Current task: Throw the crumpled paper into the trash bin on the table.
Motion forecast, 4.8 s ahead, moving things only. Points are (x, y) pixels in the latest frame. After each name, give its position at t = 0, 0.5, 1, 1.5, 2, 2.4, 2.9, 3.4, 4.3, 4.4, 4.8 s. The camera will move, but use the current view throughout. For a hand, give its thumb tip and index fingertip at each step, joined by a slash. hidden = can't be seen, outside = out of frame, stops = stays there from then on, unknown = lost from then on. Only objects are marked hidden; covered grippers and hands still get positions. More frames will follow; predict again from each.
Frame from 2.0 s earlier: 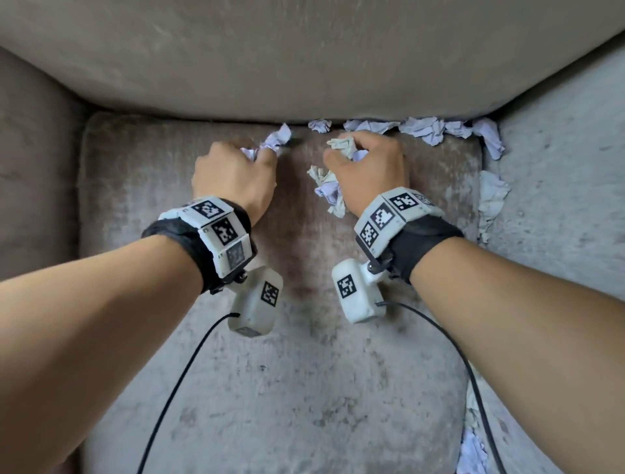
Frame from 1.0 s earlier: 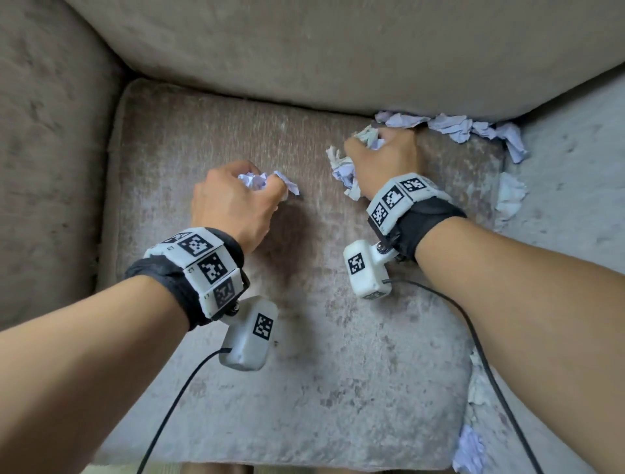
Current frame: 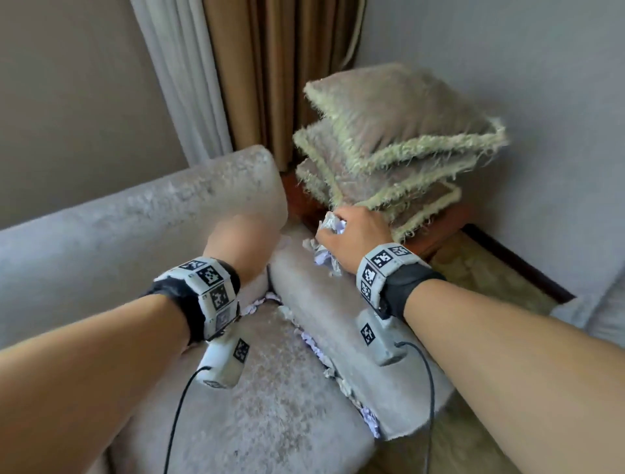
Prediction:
crumpled lavender paper wad: (350, 284) outside hidden outside hidden hidden hidden hidden hidden hidden hidden
crumpled white and lavender paper bunch: (326, 244) outside hidden hidden hidden hidden hidden hidden hidden hidden hidden
left hand: (273, 226)/(270, 237) outside unknown
right hand: (324, 229)/(351, 233) outside unknown

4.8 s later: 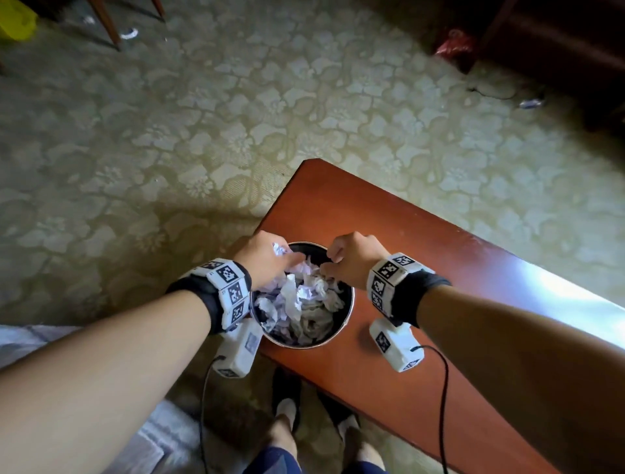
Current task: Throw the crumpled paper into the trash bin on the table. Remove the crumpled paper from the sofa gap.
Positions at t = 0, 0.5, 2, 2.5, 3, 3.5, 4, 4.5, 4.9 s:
crumpled lavender paper wad: (285, 254) (301, 284) hidden hidden hidden hidden hidden hidden hidden
left hand: (306, 252)/(287, 265) (300, 266)/(298, 260) outside unknown
right hand: (319, 266)/(327, 261) (345, 280)/(346, 277) outside unknown

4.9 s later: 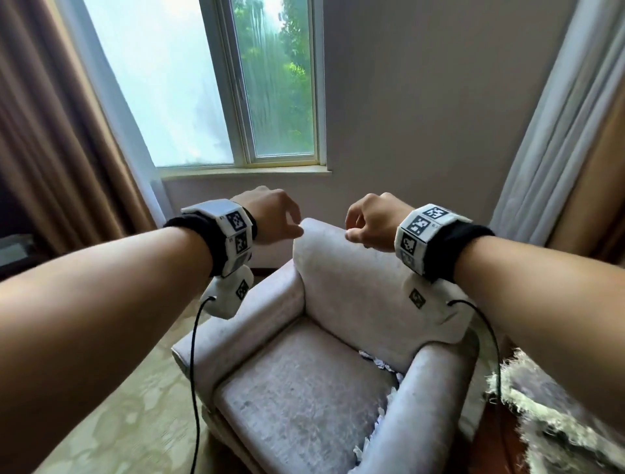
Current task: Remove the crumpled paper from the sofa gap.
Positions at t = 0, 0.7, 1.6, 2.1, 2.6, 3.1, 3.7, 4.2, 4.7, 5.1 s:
bunch of crumpled paper scraps: hidden hidden (362, 335) (362, 335) (366, 348) (363, 358) (340, 344) (341, 346) (355, 358) (352, 353)
bunch of crumpled lavender and white scraps: (380, 364) (380, 364) (380, 364) (380, 364) (380, 364) (380, 364) (380, 364) (373, 354) (389, 381) (384, 364)
left hand: (305, 228)/(301, 225) (322, 208)/(321, 208) (358, 277)/(361, 278) (350, 331)/(354, 330) (360, 351)/(364, 348) (360, 358)/(358, 361) (336, 348)/(341, 351) (337, 347)/(344, 346) (357, 361)/(355, 359) (350, 356)/(352, 356)
right hand: (345, 231)/(350, 235) (347, 221)/(348, 223) (375, 284)/(374, 285) (363, 337)/(364, 338) (371, 356)/(370, 357) (373, 360)/(372, 361) (362, 345)/(363, 354) (365, 347)/(364, 352) (381, 363)/(384, 361) (381, 359)/(383, 358)

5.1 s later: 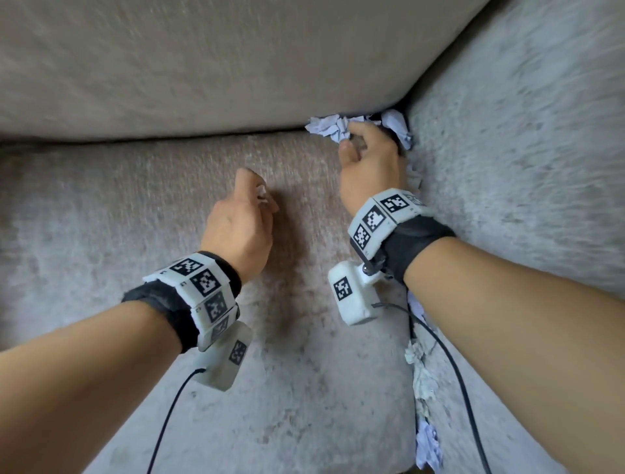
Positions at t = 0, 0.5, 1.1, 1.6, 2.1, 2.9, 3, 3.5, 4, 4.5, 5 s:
bunch of crumpled paper scraps: (262, 193) (224, 208) (343, 149) (366, 127) (307, 161) (328, 186) (352, 183) (410, 185) (354, 215) (313, 264) (341, 278)
bunch of crumpled lavender and white scraps: (337, 128) (329, 126) (386, 181) (384, 184) (389, 146) (382, 221) (393, 235) (401, 249) (408, 251) (408, 264) (408, 279)
left hand: (258, 203)/(263, 196) (222, 216)/(236, 211) (353, 152)/(357, 132) (376, 131)/(365, 122) (299, 166)/(315, 156) (342, 169)/(311, 204) (366, 173)/(345, 199) (427, 193)/(408, 181) (354, 206)/(348, 211) (312, 251)/(303, 262) (343, 264)/(337, 268)
right hand: (346, 136)/(342, 124) (316, 125)/(327, 142) (412, 174)/(408, 155) (407, 172)/(414, 147) (394, 143)/(400, 126) (364, 199)/(373, 236) (386, 216)/(397, 256) (408, 234)/(405, 228) (413, 238)/(405, 238) (409, 245)/(404, 230) (395, 275)/(417, 313)

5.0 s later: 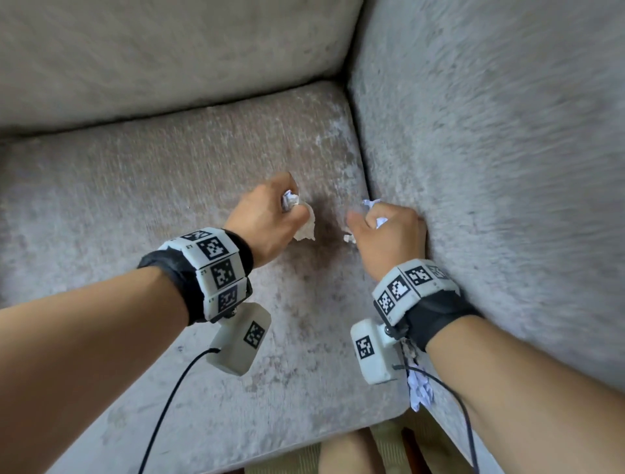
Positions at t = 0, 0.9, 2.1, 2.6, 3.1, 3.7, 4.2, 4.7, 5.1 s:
bunch of crumpled paper scraps: (300, 215) (372, 218) (296, 283) (392, 282) (392, 282) (325, 319) (325, 349) (402, 367) (422, 394)
bunch of crumpled lavender and white scraps: (371, 219) (383, 321) (383, 277) (418, 372) (416, 395) (406, 334) (395, 355) (429, 461) outside
left hand: (301, 203)/(295, 207) (379, 221)/(366, 221) (307, 280)/(315, 275) (411, 285)/(379, 275) (404, 272)/(390, 274) (336, 311)/(332, 312) (333, 324)/(323, 330) (419, 372)/(410, 373) (436, 414)/(426, 387)
right hand: (354, 211)/(376, 239) (407, 281)/(384, 305) (378, 253)/(385, 270) (424, 352)/(429, 358) (420, 364)/(421, 356) (405, 335)/(408, 313) (424, 344)/(413, 357) (430, 448)/(440, 451) (444, 454)/(447, 436)

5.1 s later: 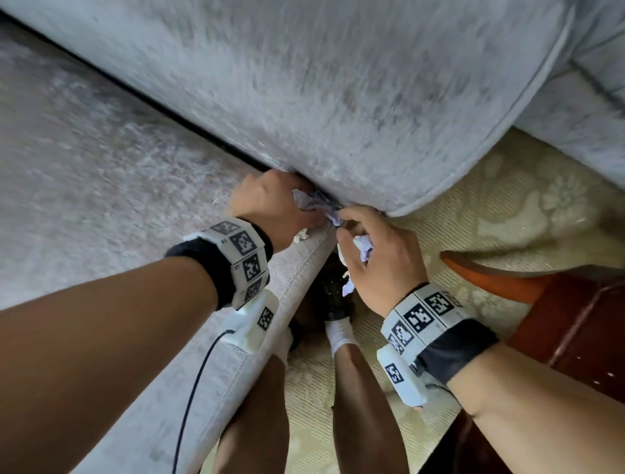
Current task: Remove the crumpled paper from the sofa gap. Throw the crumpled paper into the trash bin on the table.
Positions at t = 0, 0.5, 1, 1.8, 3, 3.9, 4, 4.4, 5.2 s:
bunch of crumpled paper scraps: (311, 203) (295, 202) (222, 221) (187, 246) hidden hidden hidden hidden hidden
bunch of crumpled lavender and white scraps: (357, 253) (356, 249) (311, 221) (282, 198) hidden hidden hidden hidden hidden
left hand: (330, 207)/(314, 195) (294, 204)/(283, 202) (204, 212)/(193, 217) (168, 239)/(172, 239) unknown
right hand: (339, 229)/(339, 213) (335, 225)/(336, 213) (290, 204)/(293, 177) (278, 188)/(295, 204) unknown

